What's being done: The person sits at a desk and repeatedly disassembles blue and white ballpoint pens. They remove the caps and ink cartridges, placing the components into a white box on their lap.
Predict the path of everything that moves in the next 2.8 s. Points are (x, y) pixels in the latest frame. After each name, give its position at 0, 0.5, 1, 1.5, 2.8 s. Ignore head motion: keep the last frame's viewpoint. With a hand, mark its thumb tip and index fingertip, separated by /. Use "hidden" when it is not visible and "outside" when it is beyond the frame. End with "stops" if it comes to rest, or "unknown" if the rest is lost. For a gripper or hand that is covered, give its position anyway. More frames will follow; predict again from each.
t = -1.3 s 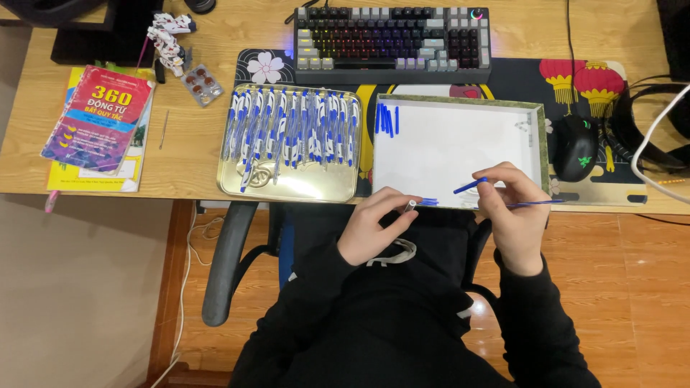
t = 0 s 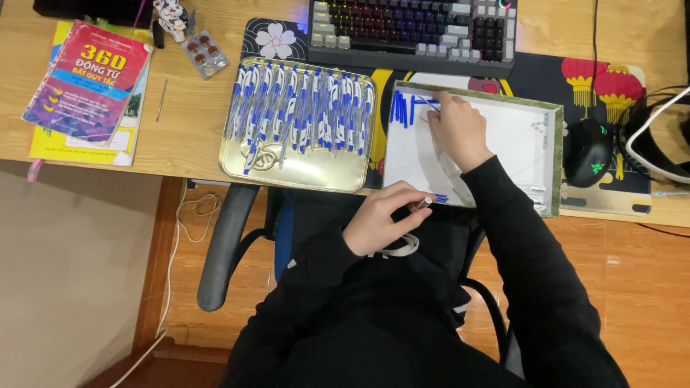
clear pen barrel: (420, 205) (422, 205) (424, 207) (422, 205) (548, 113)
blue ink cartridge: (430, 102) hidden hidden hidden (590, 122)
left hand: (430, 210)/(435, 197) (431, 211)/(435, 198) (431, 213)/(436, 198) (429, 211)/(434, 197) (404, 185)/(415, 179)
right hand: (432, 112)/(436, 101) (407, 125)/(419, 111) (394, 127)/(415, 109) (392, 128)/(417, 109) (524, 117)/(530, 111)

